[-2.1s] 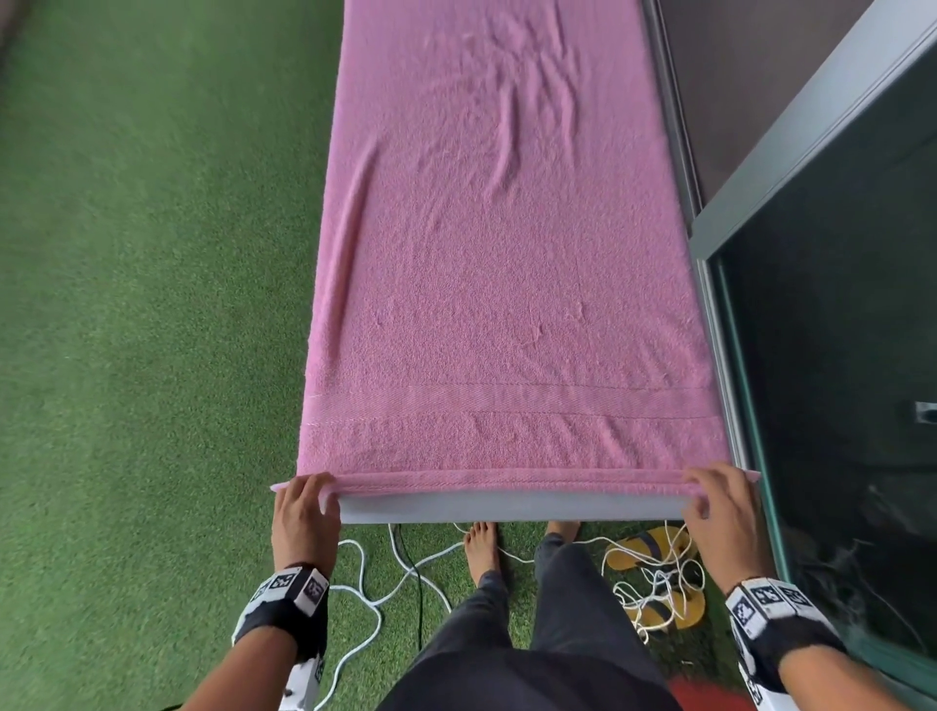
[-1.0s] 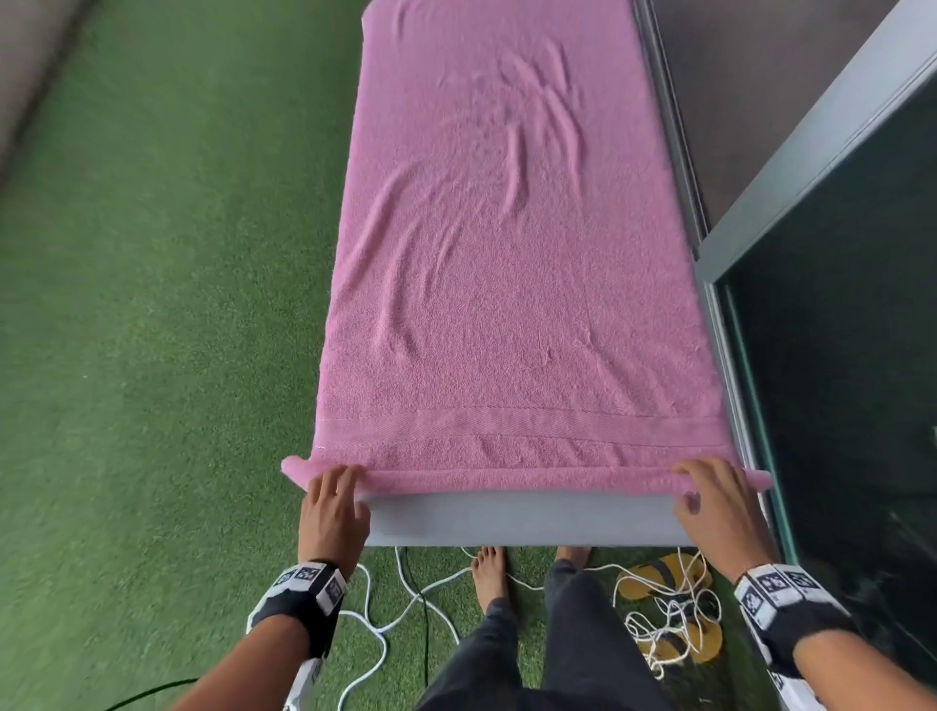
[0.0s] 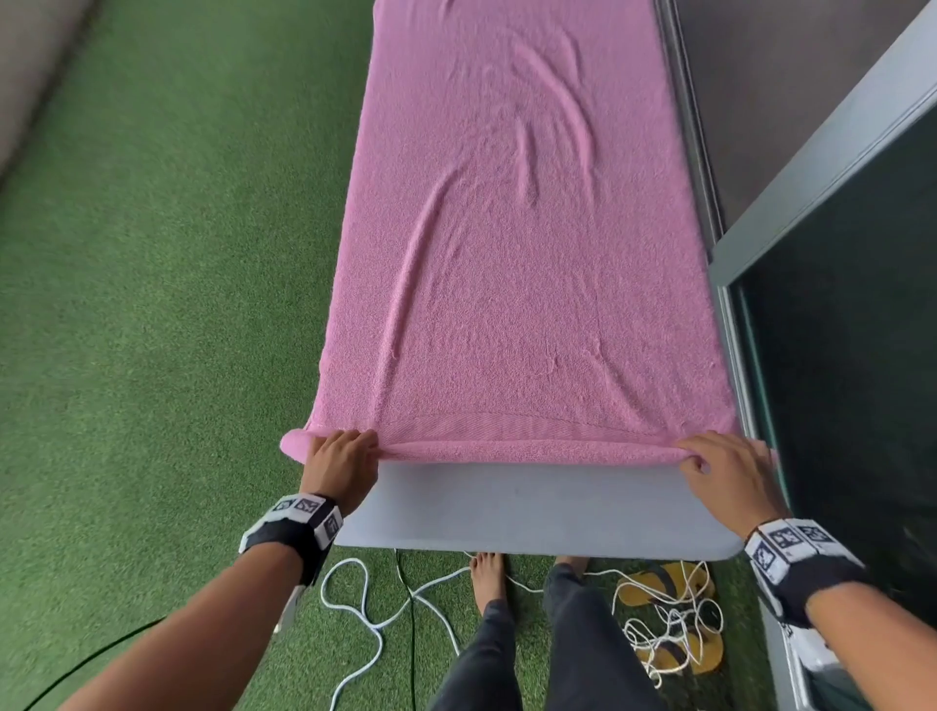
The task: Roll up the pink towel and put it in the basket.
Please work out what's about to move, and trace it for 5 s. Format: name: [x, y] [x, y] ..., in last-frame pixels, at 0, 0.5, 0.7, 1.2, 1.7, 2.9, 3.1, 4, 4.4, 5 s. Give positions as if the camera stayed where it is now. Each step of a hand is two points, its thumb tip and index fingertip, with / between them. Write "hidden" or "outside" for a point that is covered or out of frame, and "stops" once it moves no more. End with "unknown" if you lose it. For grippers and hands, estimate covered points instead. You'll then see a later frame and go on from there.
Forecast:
large pink bath towel: [527, 235] [526, 227] [526, 221] [525, 211] [525, 248] [524, 232] [525, 224] [526, 179] [525, 194] [524, 304]
left hand: [370, 452]/[372, 461] [366, 445]/[377, 435] [376, 416]/[374, 429] [361, 407]/[373, 394] [358, 500]/[374, 487] [375, 455]/[373, 423] [371, 419]/[376, 413] [386, 359]/[383, 323] [366, 381]/[372, 372] [362, 559]/[368, 539]
right hand: [696, 457]/[678, 449] [694, 453]/[676, 429] [688, 417]/[677, 423] [685, 412]/[670, 392] [706, 511]/[693, 490] [660, 449]/[668, 420] [675, 423]/[665, 410] [643, 352]/[642, 312] [678, 377]/[664, 352] [706, 574]/[692, 534]

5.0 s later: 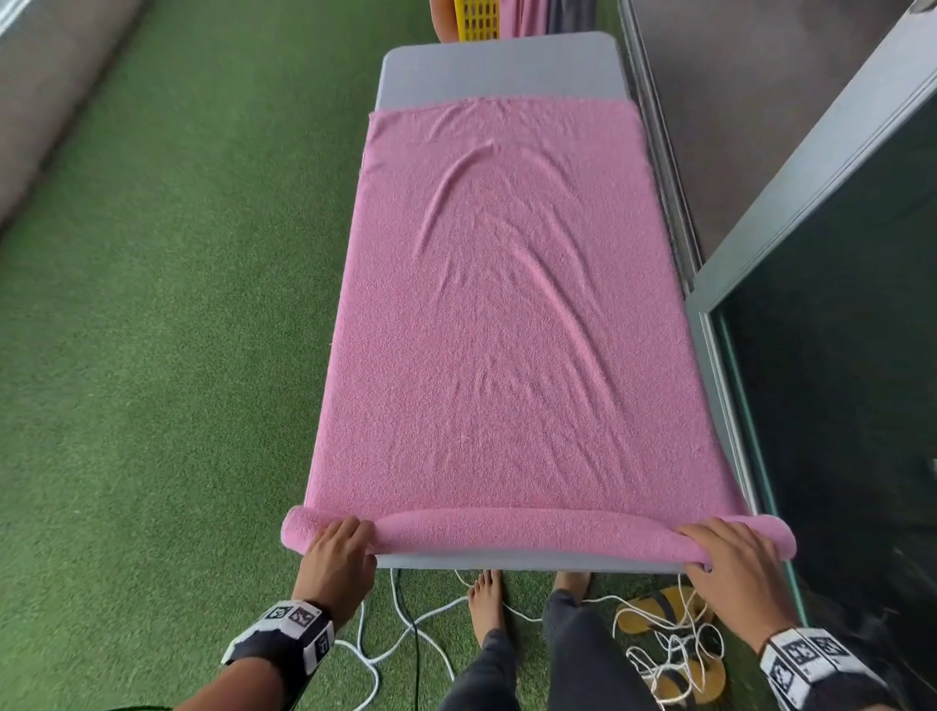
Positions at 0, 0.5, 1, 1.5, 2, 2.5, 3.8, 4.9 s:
large pink bath towel: [515, 330] [518, 302] [514, 280] [516, 318] [518, 366] [518, 336] [517, 371] [514, 382]
left hand: [363, 576]/[370, 555] [377, 516]/[379, 471] [386, 475]/[379, 424] [358, 511]/[371, 484] [365, 537]/[364, 532] [373, 454]/[376, 439] [389, 509]/[366, 455] [362, 493]/[366, 448]
right hand: [694, 583]/[679, 544] [668, 503]/[663, 465] [658, 469]/[651, 423] [670, 499]/[656, 464] [685, 547]/[668, 533] [682, 464]/[670, 442] [648, 509]/[653, 459] [664, 510]/[657, 460]

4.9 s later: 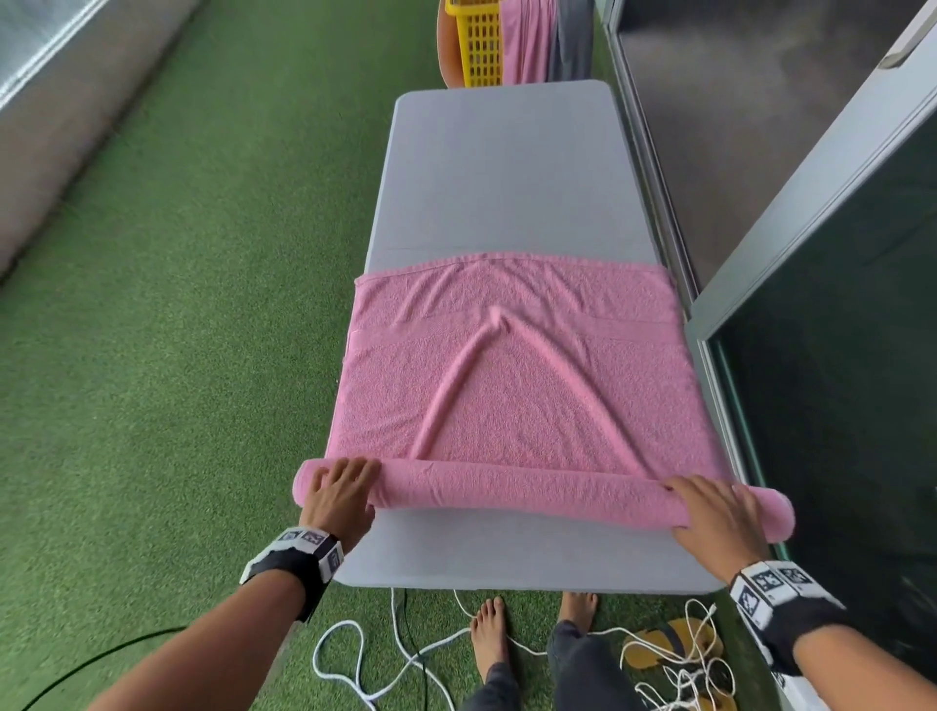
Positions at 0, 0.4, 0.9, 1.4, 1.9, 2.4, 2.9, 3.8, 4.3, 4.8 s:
large pink bath towel: [521, 403] [521, 413] [528, 432] [525, 426] [524, 418] [523, 472] [530, 469] [531, 399] [523, 482] [530, 511]
left hand: [372, 513]/[377, 468] [370, 513]/[372, 491] [391, 502]/[381, 453] [372, 453]/[377, 426] [391, 418]/[389, 418] [374, 485]/[378, 479] [387, 478]/[388, 461] [391, 415]/[382, 379] [503, 512]/[473, 510] [529, 560]/[496, 546]
right hand: [670, 531]/[662, 481] [663, 535]/[659, 495] [648, 520]/[648, 477] [661, 455]/[647, 445] [662, 434]/[653, 417] [659, 511]/[654, 515] [647, 495]/[642, 455] [641, 432]/[644, 401] [534, 504]/[569, 497] [537, 508]/[578, 492]

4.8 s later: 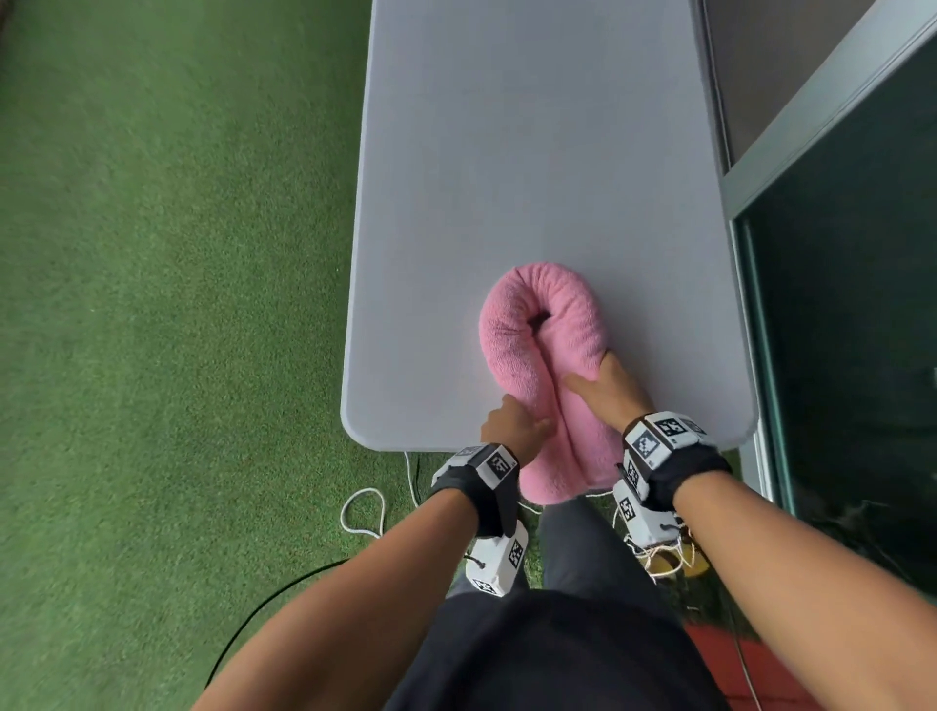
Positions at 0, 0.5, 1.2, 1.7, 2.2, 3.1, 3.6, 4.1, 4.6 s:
large pink bath towel: [553, 378] [557, 368] [451, 324] [345, 264] hidden hidden hidden hidden hidden
left hand: [553, 422]/[518, 411] [483, 531]/[477, 513] outside unknown
right hand: [562, 374]/[602, 360] [535, 400]/[578, 345] [435, 360]/[456, 303] [296, 290]/[333, 247] unknown

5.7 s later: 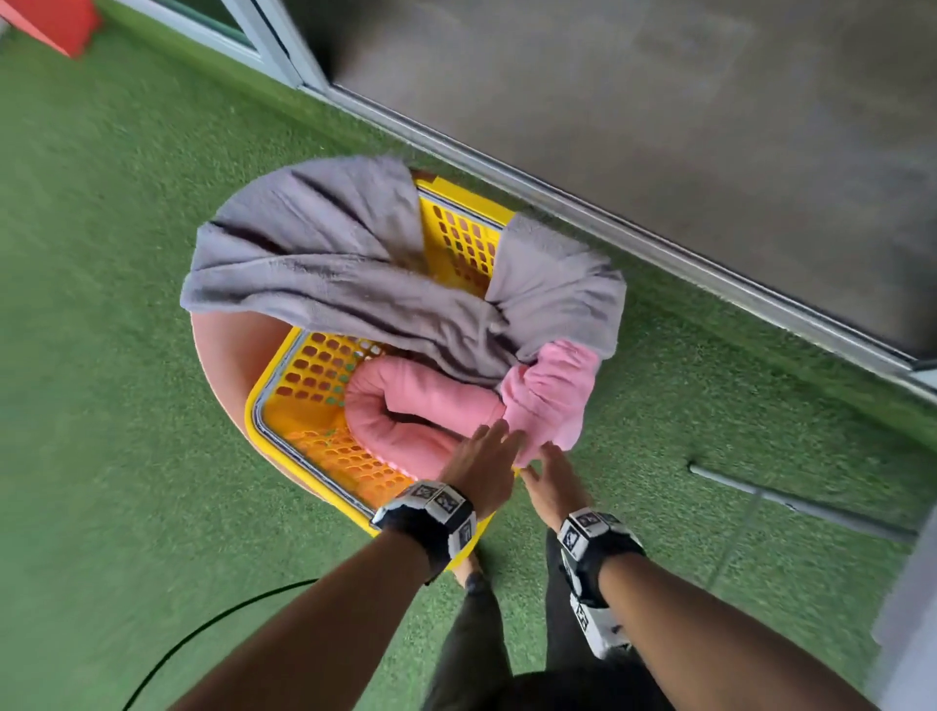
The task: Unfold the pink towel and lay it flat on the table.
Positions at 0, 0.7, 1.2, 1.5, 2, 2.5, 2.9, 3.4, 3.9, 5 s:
lighter pink towel: [549, 396] [555, 386] [547, 440] [558, 482] [934, 512] outside outside outside outside outside
left hand: [500, 478]/[512, 453] [544, 430]/[564, 394] [540, 418]/[549, 415] [535, 377]/[545, 378] unknown
right hand: [513, 455]/[527, 456] [557, 422]/[562, 419] [557, 442]/[565, 436] [541, 442]/[551, 460] unknown

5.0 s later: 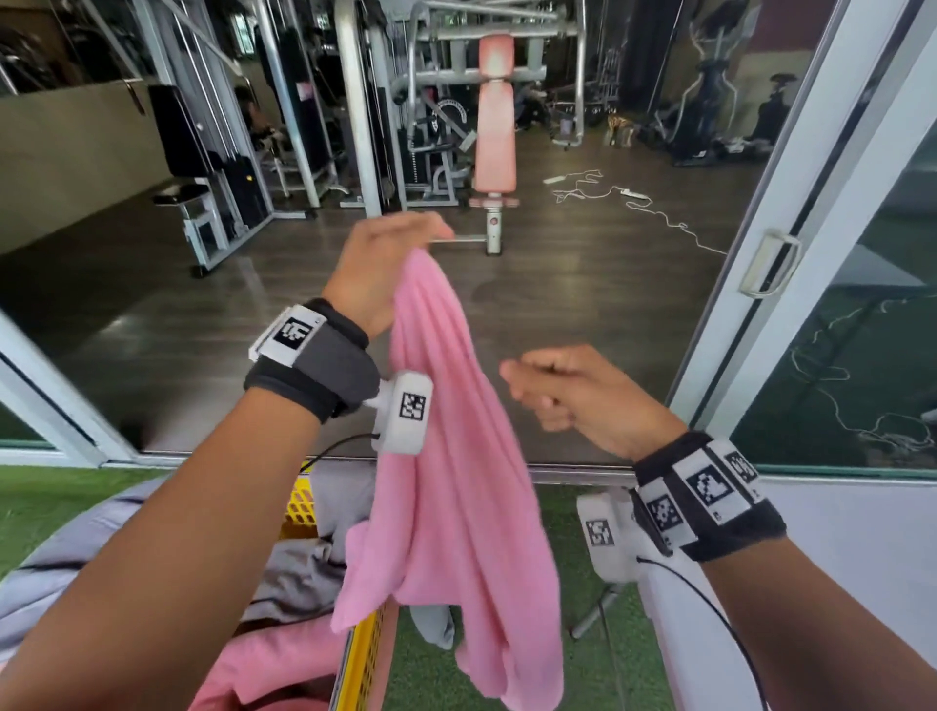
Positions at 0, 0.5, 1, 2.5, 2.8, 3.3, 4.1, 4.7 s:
lighter pink towel: [461, 491] [417, 506] [430, 503] [411, 522] [380, 531] [414, 516] [371, 509] [352, 570]
left hand: [453, 229]/[458, 242] [475, 304]/[482, 294] [404, 335]/[426, 345] [379, 346]/[399, 354] [364, 323]/[367, 349] [396, 371]/[405, 400] [308, 383]/[305, 409] [364, 461]/[372, 479]
right hand: [503, 367]/[523, 395] [433, 358]/[446, 368] [417, 369]/[427, 392] [407, 368]/[416, 394] [412, 370]/[380, 406] [387, 356]/[431, 401] [390, 421]/[439, 440] [358, 415]/[350, 364]

